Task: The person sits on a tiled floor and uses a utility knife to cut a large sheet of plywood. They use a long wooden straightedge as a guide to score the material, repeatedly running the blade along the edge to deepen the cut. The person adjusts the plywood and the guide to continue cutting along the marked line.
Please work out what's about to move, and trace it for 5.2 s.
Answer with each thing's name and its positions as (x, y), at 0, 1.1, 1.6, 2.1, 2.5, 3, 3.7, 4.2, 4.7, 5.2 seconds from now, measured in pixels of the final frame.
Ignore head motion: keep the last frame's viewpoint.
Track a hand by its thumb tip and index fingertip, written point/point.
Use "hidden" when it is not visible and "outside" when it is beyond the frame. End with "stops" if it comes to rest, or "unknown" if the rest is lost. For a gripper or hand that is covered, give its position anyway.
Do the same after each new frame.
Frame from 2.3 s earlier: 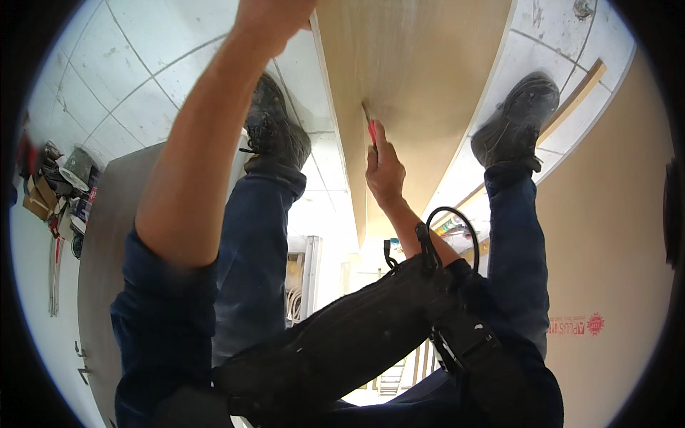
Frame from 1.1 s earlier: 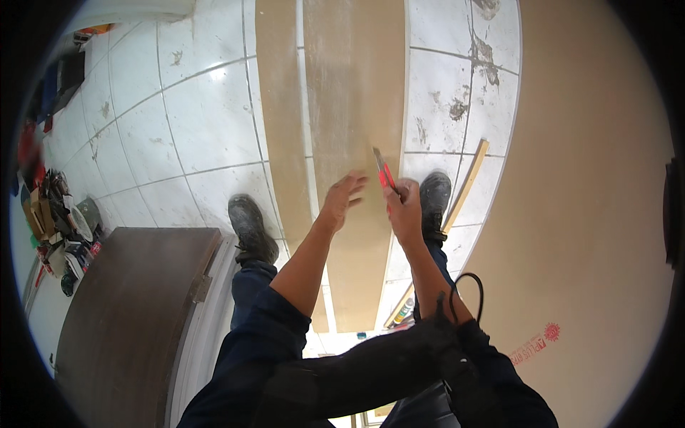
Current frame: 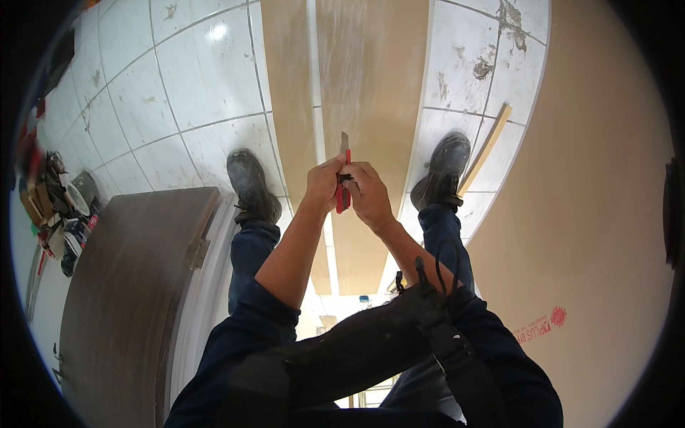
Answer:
red utility knife: (344, 180) (322, 148) (345, 201) (354, 281) (384, 305) (382, 266) (428, 232) (478, 243) (490, 254) (538, 211)
wide gypsum board panel: (369, 134) (369, 134) (410, 115) (463, 46) (456, 30) outside hidden (599, 47) hidden hidden
left hand: (340, 152)/(348, 154) (332, 157)/(319, 148) (354, 195)/(354, 186) (377, 275)/(375, 269) (400, 304)/(402, 287) (401, 253)/(410, 247) (453, 229)/(451, 224) (497, 232)/(489, 227) (506, 232)/(497, 227) (531, 182)/(535, 180)
right hand: (351, 179)/(347, 169) (391, 151)/(416, 132) (376, 158)/(397, 142) (413, 183)/(415, 181) (416, 188)/(420, 192) (456, 158)/(454, 157) (582, 89)/(578, 95) (583, 52)/(582, 56) (606, 68)/(615, 56) (556, 218)/(536, 190)

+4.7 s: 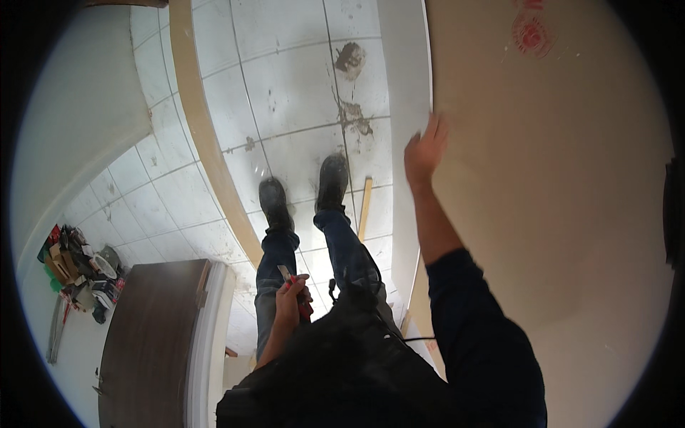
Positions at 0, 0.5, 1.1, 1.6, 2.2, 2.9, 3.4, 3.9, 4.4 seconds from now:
red utility knife: (296, 289) (304, 272) (268, 200) (174, 140) (225, 130) (224, 151) (217, 140) (219, 141) (221, 146)
wide gypsum board panel: (409, 123) outside stops
narrow gypsum board strip: (209, 155) (209, 155) (209, 155) (209, 155) (216, 193) (222, 197) (221, 196) (222, 195) (218, 192)
left hand: (301, 280)/(307, 277) (290, 264)/(309, 258) (256, 266)/(256, 265) (262, 215)/(235, 221) (254, 220)/(236, 222) (257, 222)/(249, 226) stops
right hand: (419, 135)/(432, 115) (330, 272)/(326, 257) (267, 210)/(277, 208) (178, 146)/(181, 138) (229, 129)/(222, 123) (228, 149)/(226, 139) stops

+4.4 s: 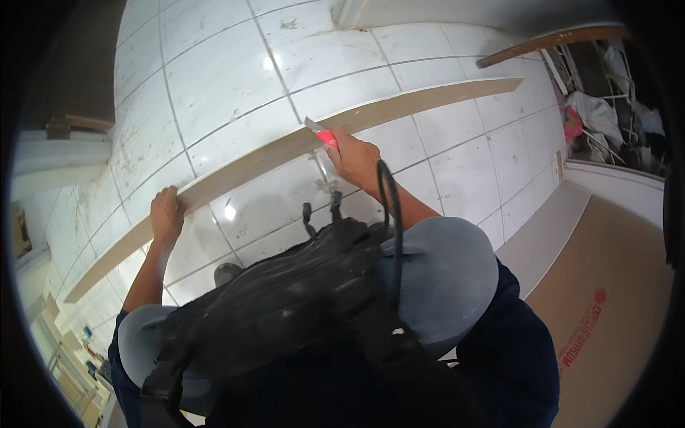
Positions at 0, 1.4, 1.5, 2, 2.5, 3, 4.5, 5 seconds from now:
red utility knife: (325, 137) (404, 108) (385, 116) (380, 116) (380, 127) (435, 108) (427, 170) (447, 156)
narrow gypsum board strip: (278, 152) (309, 132) (304, 133) (302, 135) (300, 139) (328, 129) (345, 156) (348, 152)
left hand: (184, 206)/(176, 197) (184, 200)/(177, 186) (183, 200)/(176, 186) (183, 201)/(177, 186) (179, 205)/(173, 187) (179, 208)/(173, 190) (199, 238)/(201, 216) (192, 236)/(201, 210)
right hand: (331, 148)/(340, 137) (405, 99)/(399, 103) (392, 106)/(387, 110) (379, 107)/(372, 111) (387, 109)/(377, 119) (442, 96)/(435, 104) (419, 161)/(418, 162) (455, 144)/(448, 148)

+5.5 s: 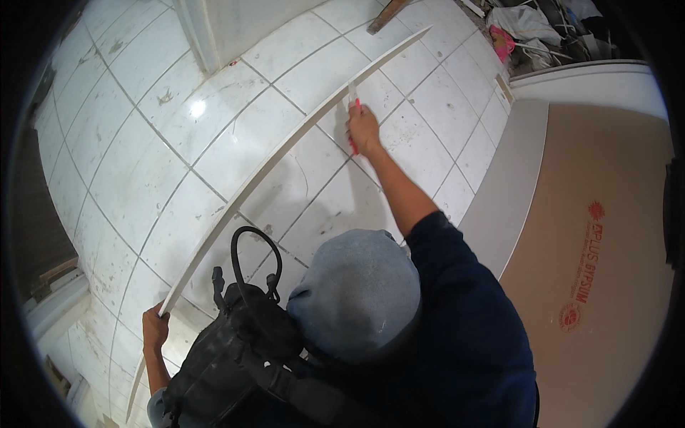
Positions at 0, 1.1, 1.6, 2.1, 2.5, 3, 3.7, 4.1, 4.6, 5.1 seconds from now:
red utility knife: (354, 118) (336, 130) (403, 82) (352, 123) (408, 75) (403, 70) (397, 93) (392, 80) (401, 83) (407, 59)
narrow gypsum board strip: (257, 179) (256, 176) (270, 184) (263, 192) (272, 181) (271, 182) (272, 184) (271, 183) (274, 183) (286, 169)
left hand: (167, 315)/(166, 299) (168, 320)/(165, 305) (162, 355)/(158, 346) stops
right hand: (354, 102)/(353, 113) (334, 114)/(333, 124) (398, 70)/(397, 79) (353, 107)/(350, 113) (405, 66)/(405, 75) (400, 63)/(401, 70) (385, 84)/(382, 93) (387, 72)/(388, 80) (390, 76)/(391, 83) (397, 62)/(404, 59)

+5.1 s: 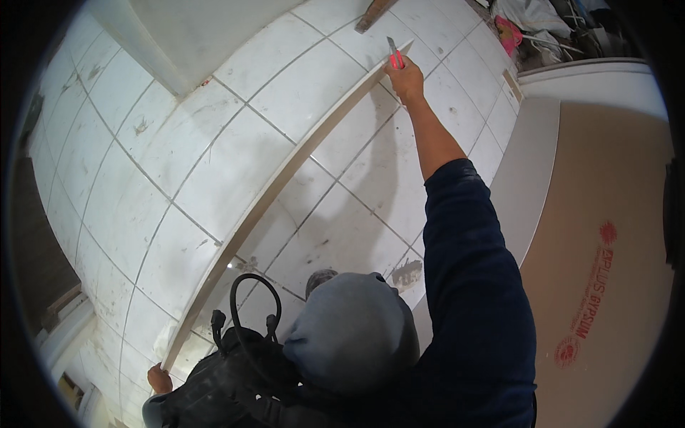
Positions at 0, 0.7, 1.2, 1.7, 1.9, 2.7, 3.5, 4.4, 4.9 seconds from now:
red utility knife: (397, 61) (325, 135) (327, 189) (250, 167) (280, 196) (296, 138) (214, 247) (289, 166) (387, 82)
narrow gypsum board strip: (265, 197) (234, 231) (210, 255) (185, 296) (198, 273) (195, 244) (188, 258) (218, 206) (242, 184)
left hand: (165, 372)/(160, 364) (165, 364)/(158, 356) (177, 339)/(153, 318) (179, 360)/(148, 342) (173, 357)/(148, 338) (157, 336)/(153, 328) (155, 335)/(151, 328) (151, 362)/(144, 354) (162, 360)/(156, 352)
right hand: (386, 66)/(394, 61) (312, 139)/(323, 145) (316, 187)/(316, 184) (246, 187)/(252, 174) (275, 195)/(280, 192) (284, 127)/(291, 137) (205, 244)/(215, 245) (275, 152)/(277, 154) (385, 74)/(385, 79)

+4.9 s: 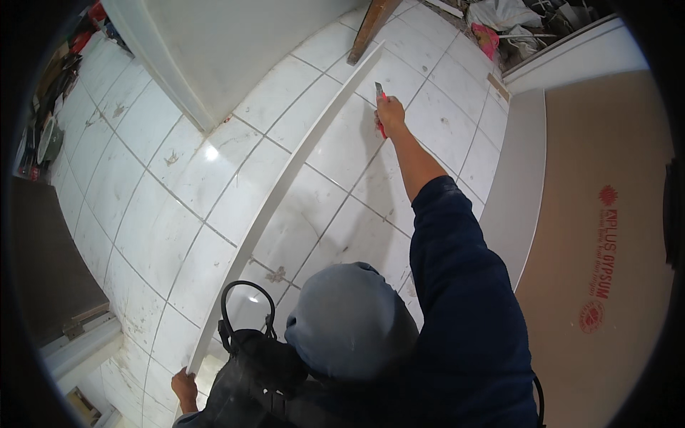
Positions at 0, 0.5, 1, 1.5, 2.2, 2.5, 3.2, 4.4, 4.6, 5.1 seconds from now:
red utility knife: (381, 105) (386, 82) (387, 81) (356, 122) (266, 275) (323, 196) (313, 187) (326, 173) (300, 205) (360, 125)
narrow gypsum board strip: (265, 212) (276, 220) (282, 226) (275, 240) (258, 263) (258, 251) (262, 253) (264, 245) stops
left hand: (191, 376)/(185, 369) (190, 399)/(189, 396) (192, 398)/(190, 394) (194, 398)/(192, 392) (196, 387)/(196, 384) (209, 345)/(205, 337) (206, 367)/(202, 363) (206, 347)/(202, 346) (207, 340)/(203, 338) (203, 362)/(196, 356)
right hand: (378, 97)/(379, 102) (384, 77)/(385, 81) (381, 75)/(381, 81) (350, 123)/(353, 121) (269, 272)/(269, 263) (315, 187)/(316, 185) (309, 192)/(312, 187) (319, 178)/(321, 175) (295, 210)/(299, 201) (354, 126)/(357, 124)

